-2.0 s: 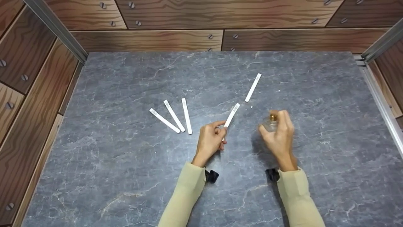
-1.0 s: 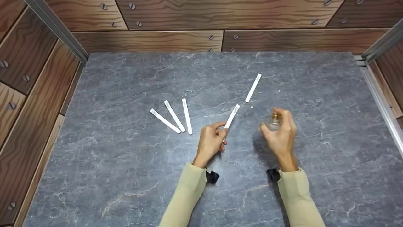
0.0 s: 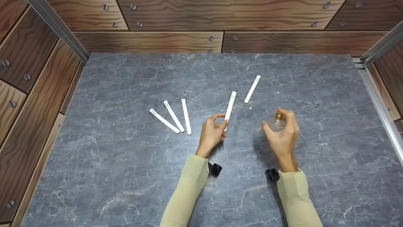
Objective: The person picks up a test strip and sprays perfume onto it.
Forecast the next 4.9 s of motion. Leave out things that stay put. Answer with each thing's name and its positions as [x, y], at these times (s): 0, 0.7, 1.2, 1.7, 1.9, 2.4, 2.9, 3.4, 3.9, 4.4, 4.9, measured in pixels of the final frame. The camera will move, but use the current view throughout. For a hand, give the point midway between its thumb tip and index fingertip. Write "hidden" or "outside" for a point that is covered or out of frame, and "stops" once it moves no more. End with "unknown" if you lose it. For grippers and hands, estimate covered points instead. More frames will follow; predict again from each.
white paper test strip: [229, 110] [231, 97] [233, 95] [236, 91] [238, 89] stops
left hand: [233, 121] [234, 109] [235, 105] [238, 99] [240, 98] [236, 98] [231, 103] [220, 109] [213, 112] [207, 115] [201, 119]

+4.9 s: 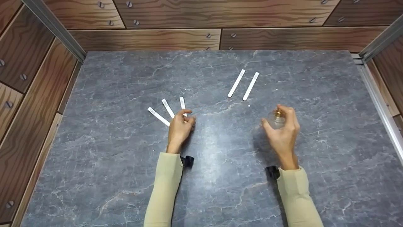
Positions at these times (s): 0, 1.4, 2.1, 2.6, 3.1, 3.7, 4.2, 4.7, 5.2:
white paper test strip: [183, 105] [183, 105] [183, 105] [183, 105] [182, 115] [190, 115] [190, 117] stops
left hand: [200, 118] [189, 123] [190, 125] [192, 128] [193, 133] [193, 131] [192, 131] [193, 121] [192, 124]

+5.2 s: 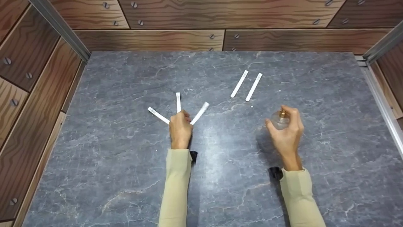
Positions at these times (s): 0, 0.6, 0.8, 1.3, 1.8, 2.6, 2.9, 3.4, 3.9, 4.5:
glass perfume bottle with gold sprayer: [281, 119] [280, 119] [280, 119] [280, 118] [278, 119] [274, 120] [272, 120] [268, 121] stops
white paper test strip: [198, 116] [200, 117] [203, 118] [202, 112] [206, 113] [219, 119] [221, 118] [226, 117] [230, 118] [234, 120]
left hand: [194, 124] [196, 124] [198, 126] [209, 123] [215, 125] [224, 130] [225, 129] [231, 129] [234, 131] [237, 132]
right hand: [278, 116] [277, 116] [278, 116] [277, 116] [276, 116] [270, 118] [268, 119] [266, 121] stops

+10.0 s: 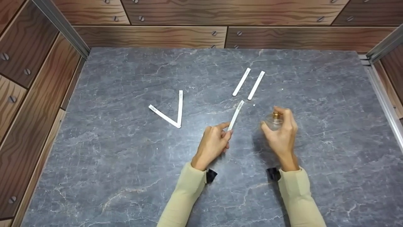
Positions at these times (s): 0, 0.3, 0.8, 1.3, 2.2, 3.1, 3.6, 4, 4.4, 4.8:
white paper test strip: [234, 118] [232, 116] [229, 107] [225, 99] [226, 91] [225, 87] [227, 83] [229, 80] stops
left hand: [237, 130] [235, 127] [231, 117] [227, 110] [228, 101] [228, 96] [227, 94] [228, 95] [226, 95] [223, 97]

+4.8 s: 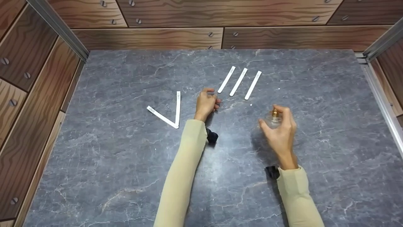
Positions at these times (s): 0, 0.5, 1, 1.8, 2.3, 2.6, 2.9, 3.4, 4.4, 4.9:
left hand: [221, 97] [218, 99] [217, 103] [208, 108] [201, 108] [198, 109] [192, 111] [183, 111] [177, 114] [179, 116]

